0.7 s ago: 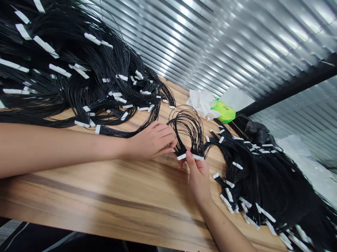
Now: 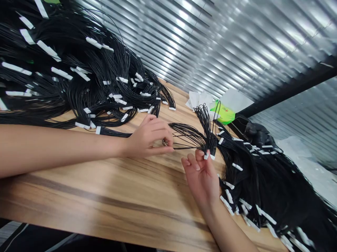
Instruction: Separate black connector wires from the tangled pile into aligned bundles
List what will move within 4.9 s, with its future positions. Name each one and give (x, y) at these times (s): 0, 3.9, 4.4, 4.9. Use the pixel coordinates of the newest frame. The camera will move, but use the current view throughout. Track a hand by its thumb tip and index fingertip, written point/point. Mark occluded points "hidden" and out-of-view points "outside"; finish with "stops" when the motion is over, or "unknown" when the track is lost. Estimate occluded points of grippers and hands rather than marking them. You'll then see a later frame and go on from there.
black wire harness with white connectors: (196, 134) (159, 143) (182, 133) (189, 133)
left hand: (174, 149)/(169, 145) (175, 143)/(180, 144) (175, 140)/(182, 136) (174, 148)/(175, 148)
right hand: (208, 150)/(203, 157) (174, 164)/(165, 164) (187, 154)/(180, 155) (190, 151)/(183, 153)

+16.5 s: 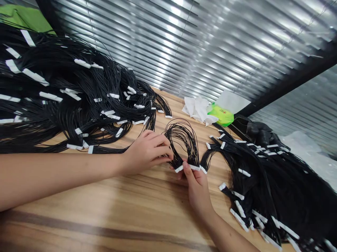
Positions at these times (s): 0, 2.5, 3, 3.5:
black wire harness with white connectors: (182, 142) (162, 164) (154, 170) (175, 145)
left hand: (171, 158)/(169, 156) (165, 148)/(167, 153) unknown
right hand: (184, 161)/(178, 167) (184, 186)/(175, 186) (179, 185)/(169, 186) (186, 164)/(179, 166)

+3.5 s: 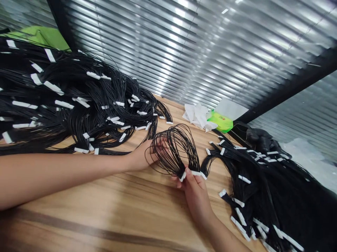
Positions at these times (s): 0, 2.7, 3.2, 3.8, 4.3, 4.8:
black wire harness with white connectors: (176, 150) (183, 148) (177, 147) (177, 148) (187, 144) (187, 145)
right hand: (186, 168)/(179, 171) (187, 163)/(181, 173) (187, 163)/(176, 167) (185, 165)/(176, 172) (193, 159)/(183, 168) (191, 160)/(180, 165)

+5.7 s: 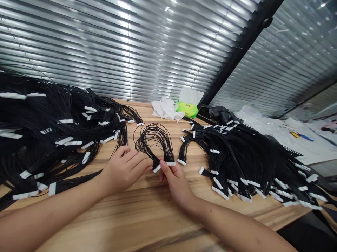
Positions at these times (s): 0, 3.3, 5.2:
black wire harness with white connectors: (155, 144) (155, 140) (153, 134)
right hand: (161, 159)/(157, 167) (166, 154)/(160, 165) (159, 146)/(157, 158)

